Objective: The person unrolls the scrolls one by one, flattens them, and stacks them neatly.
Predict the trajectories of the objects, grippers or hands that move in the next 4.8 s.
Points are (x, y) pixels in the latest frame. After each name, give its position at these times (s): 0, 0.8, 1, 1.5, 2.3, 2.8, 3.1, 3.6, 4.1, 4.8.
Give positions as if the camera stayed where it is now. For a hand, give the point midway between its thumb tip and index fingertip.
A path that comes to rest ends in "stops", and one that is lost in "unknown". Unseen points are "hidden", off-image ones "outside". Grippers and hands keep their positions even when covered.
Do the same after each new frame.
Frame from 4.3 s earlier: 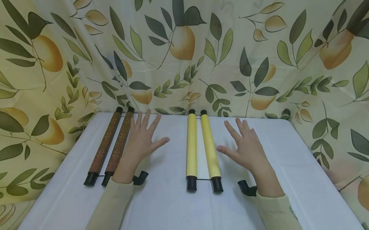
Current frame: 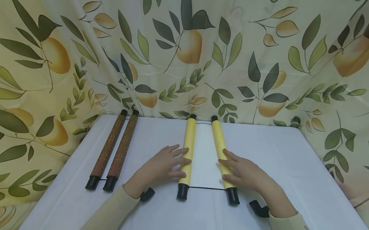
left hand: (194, 169) (192, 168) (191, 168) (190, 166) (187, 163) (184, 162) (184, 162) (182, 161) (181, 159) (178, 159)
right hand: (227, 169) (232, 170) (232, 170) (234, 169) (237, 167) (238, 166) (237, 166) (239, 165) (241, 165) (243, 166)

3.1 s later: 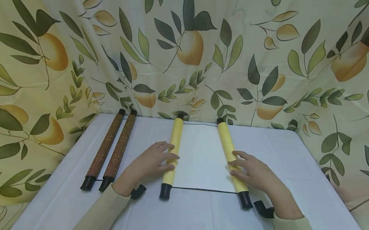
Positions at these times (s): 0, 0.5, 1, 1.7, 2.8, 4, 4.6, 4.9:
left hand: (183, 163) (180, 162) (180, 160) (177, 160) (176, 158) (174, 157) stops
right hand: (236, 168) (238, 167) (239, 167) (241, 168) (248, 170) (251, 169) stops

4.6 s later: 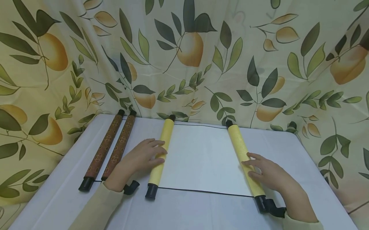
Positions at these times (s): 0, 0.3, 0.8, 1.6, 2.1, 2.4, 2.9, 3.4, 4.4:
left hand: (171, 158) (170, 157) (169, 157) (168, 156) (168, 156) (168, 158) (169, 156) (168, 156) (162, 157)

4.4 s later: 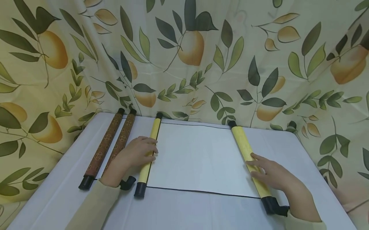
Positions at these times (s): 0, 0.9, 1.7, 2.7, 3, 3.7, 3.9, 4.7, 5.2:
left hand: (162, 156) (159, 155) (157, 156) (151, 154) (152, 156) (151, 156) (151, 156) (152, 155) (124, 143)
right hand: (253, 169) (257, 168) (261, 171) (266, 171) (267, 171) (272, 170) (272, 169) (266, 169) (216, 159)

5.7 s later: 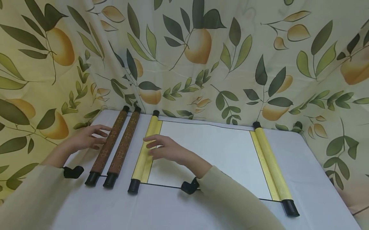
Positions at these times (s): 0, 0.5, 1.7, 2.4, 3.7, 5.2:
brown patterned scroll with black ends: (117, 145) (119, 145) (132, 143) (159, 147) (202, 145) (202, 146)
left hand: (115, 136) (122, 138) (138, 141) (167, 142) (206, 138) (205, 139)
right hand: (153, 147) (131, 143) (140, 144) (170, 145) (214, 138) (214, 140)

